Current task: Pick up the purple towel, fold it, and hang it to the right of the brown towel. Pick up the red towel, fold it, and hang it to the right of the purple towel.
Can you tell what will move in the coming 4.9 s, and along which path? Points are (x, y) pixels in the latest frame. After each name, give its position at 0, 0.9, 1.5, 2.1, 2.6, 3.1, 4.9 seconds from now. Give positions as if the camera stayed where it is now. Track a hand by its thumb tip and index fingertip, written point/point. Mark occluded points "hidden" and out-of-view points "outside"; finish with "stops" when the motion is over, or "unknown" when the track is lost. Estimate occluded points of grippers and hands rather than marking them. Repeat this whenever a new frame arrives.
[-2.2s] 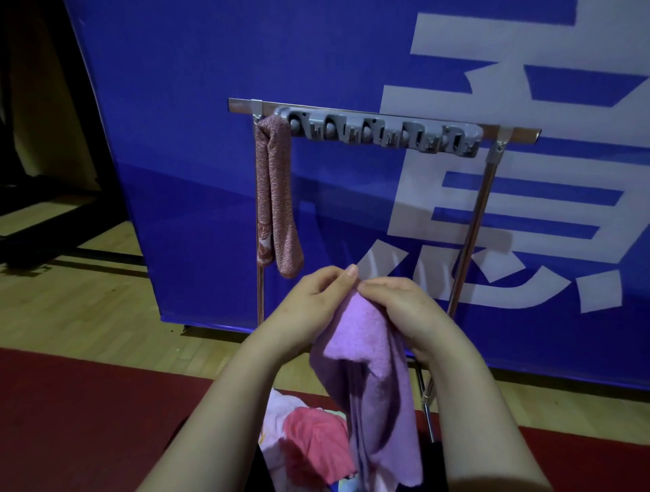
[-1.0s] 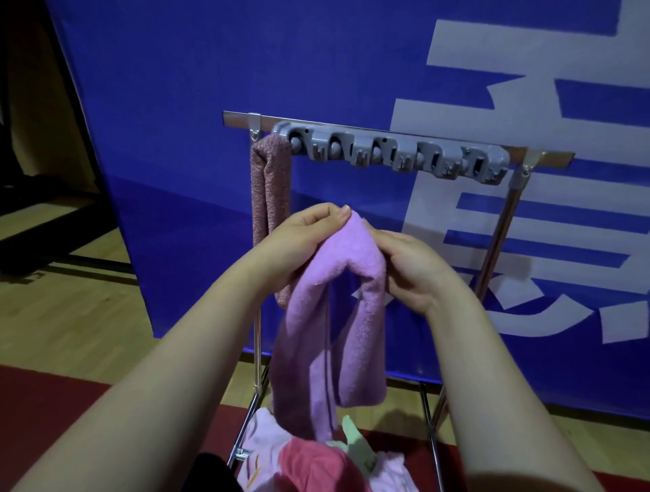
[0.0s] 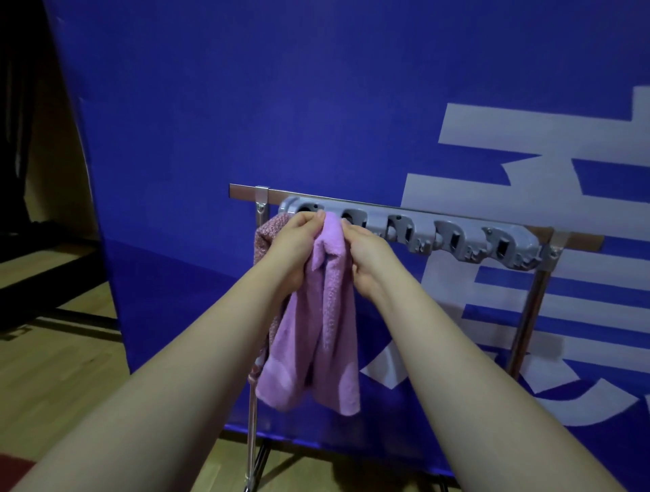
left hand: (324, 215)/(330, 224) (328, 245)/(338, 266) (331, 303)/(335, 309) (326, 311)/(327, 314) (313, 338)/(316, 350) (311, 351)/(331, 365) outside
right hand: (336, 222)/(326, 229) (334, 234)/(320, 266) (346, 286)/(328, 305) (335, 301)/(327, 320) (319, 351)/(309, 353) (332, 361)/(324, 374) outside

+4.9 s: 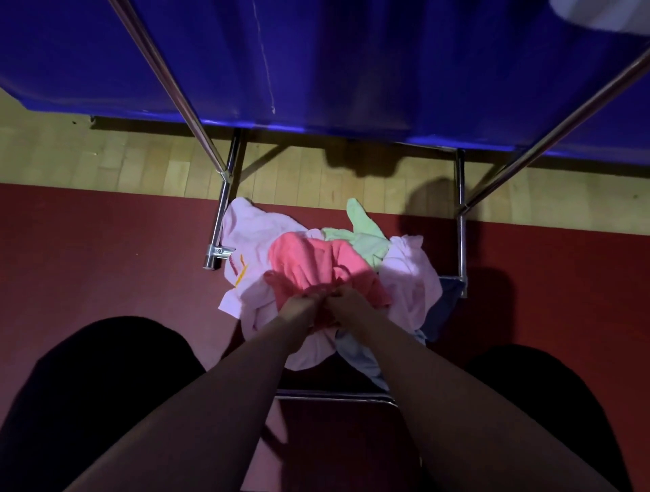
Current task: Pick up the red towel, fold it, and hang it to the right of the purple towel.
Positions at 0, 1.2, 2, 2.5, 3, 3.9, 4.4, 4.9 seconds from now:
left hand: (324, 301)/(329, 301) (152, 329)/(183, 305) unknown

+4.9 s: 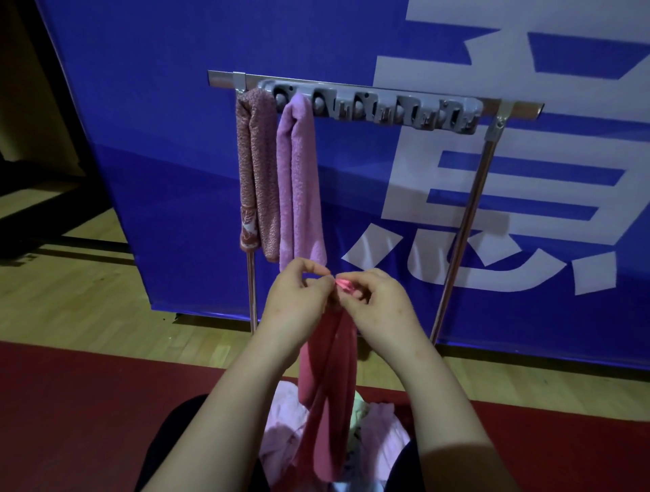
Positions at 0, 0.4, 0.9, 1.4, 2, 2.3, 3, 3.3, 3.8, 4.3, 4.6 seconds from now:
red towel: (329, 385) (338, 375) (347, 361) (343, 360) (330, 366) (336, 369) (328, 368) (331, 368) (336, 361) (332, 363) (334, 349)
left hand: (329, 281)/(329, 275) (350, 299)/(347, 284) (350, 335)/(327, 339) (305, 289)/(295, 288) (298, 275)/(290, 280) (317, 279)/(316, 283) (337, 261)/(340, 274) (338, 260)/(342, 274) (323, 275)/(349, 258) (330, 281)/(323, 276) (334, 258)/(332, 250)
right hand: (337, 289)/(333, 279) (361, 282)/(349, 273) (385, 271)/(373, 263) (402, 267)/(391, 261) (394, 278)/(394, 272) (375, 274)/(378, 270) (345, 275)/(344, 260) (342, 275)/(345, 257) (357, 268)/(350, 255) (368, 264)/(360, 255) (377, 247)/(369, 234)

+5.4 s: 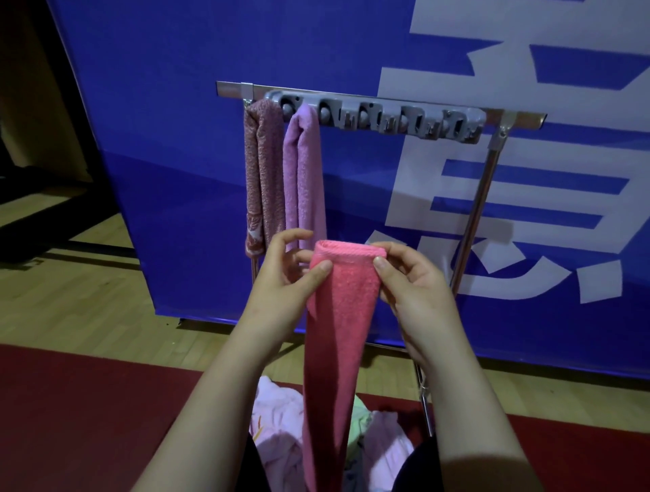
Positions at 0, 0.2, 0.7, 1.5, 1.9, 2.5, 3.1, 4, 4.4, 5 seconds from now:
red towel: (335, 355) (339, 352) (341, 365) (333, 364) (340, 363) (335, 381) (358, 388) (344, 351) (349, 280) (343, 184)
left hand: (329, 267)/(316, 237) (352, 325)/(347, 305) (349, 299)/(350, 286) (323, 289)/(345, 319) (342, 306)/(344, 295) (286, 291)/(271, 310) (382, 302)/(378, 298) (351, 287)/(344, 306) (351, 202)/(354, 221) (349, 103)/(353, 110)
right hand: (374, 260)/(366, 248) (379, 256)/(372, 245) (365, 283)/(343, 308) (353, 282)/(347, 277) (364, 267)/(344, 284) (344, 310)/(338, 314) (358, 309)/(354, 309) (366, 284)/(354, 298) (375, 213)/(360, 218) (356, 113)/(346, 119)

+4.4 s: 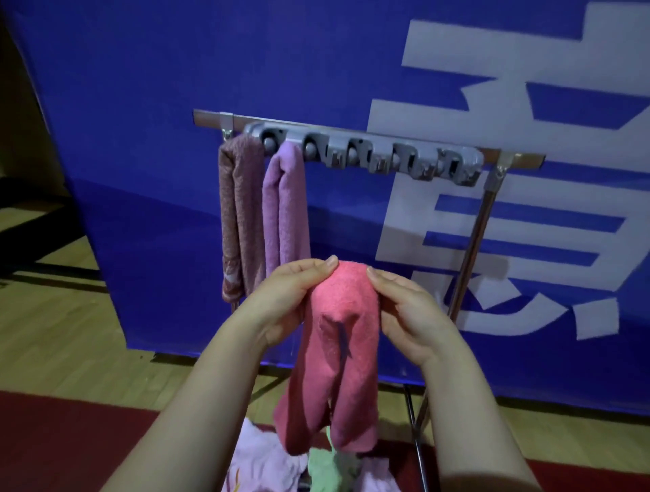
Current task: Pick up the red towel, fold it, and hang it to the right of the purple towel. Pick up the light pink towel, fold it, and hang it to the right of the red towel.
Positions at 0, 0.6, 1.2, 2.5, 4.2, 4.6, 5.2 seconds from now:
red towel: (335, 350) (331, 209) (327, 222) (325, 230) hidden hidden hidden
light pink towel: (264, 462) (264, 462) (264, 462) (264, 462) (264, 462) (277, 463) (298, 466)
left hand: (337, 260)/(341, 276) (337, 143)/(341, 154) (330, 153)/(341, 172) (304, 246)/(318, 257) unknown
right hand: (365, 272)/(348, 274) (344, 152)/(334, 157) (349, 164)/(327, 187) (343, 257)/(326, 267) outside unknown

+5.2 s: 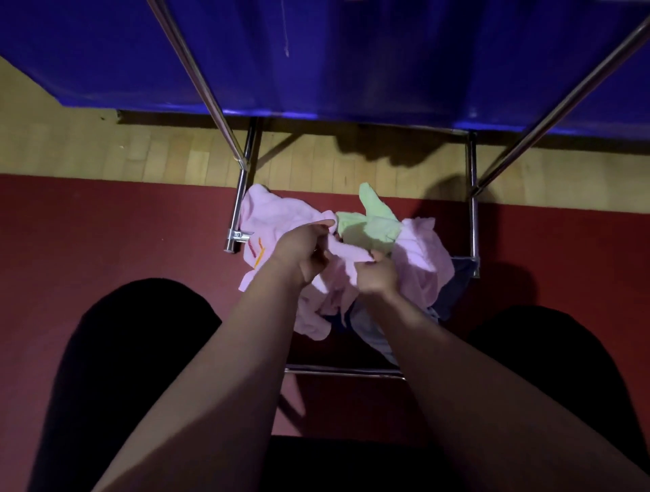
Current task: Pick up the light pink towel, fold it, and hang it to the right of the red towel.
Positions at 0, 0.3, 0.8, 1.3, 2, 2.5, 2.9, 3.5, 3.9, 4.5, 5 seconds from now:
light pink towel: (323, 274) (321, 332) hidden hidden hidden hidden hidden hidden hidden hidden hidden
left hand: (331, 231)/(335, 225) (337, 232)/(359, 193) unknown
right hand: (354, 263)/(354, 256) (365, 202)/(359, 223) unknown

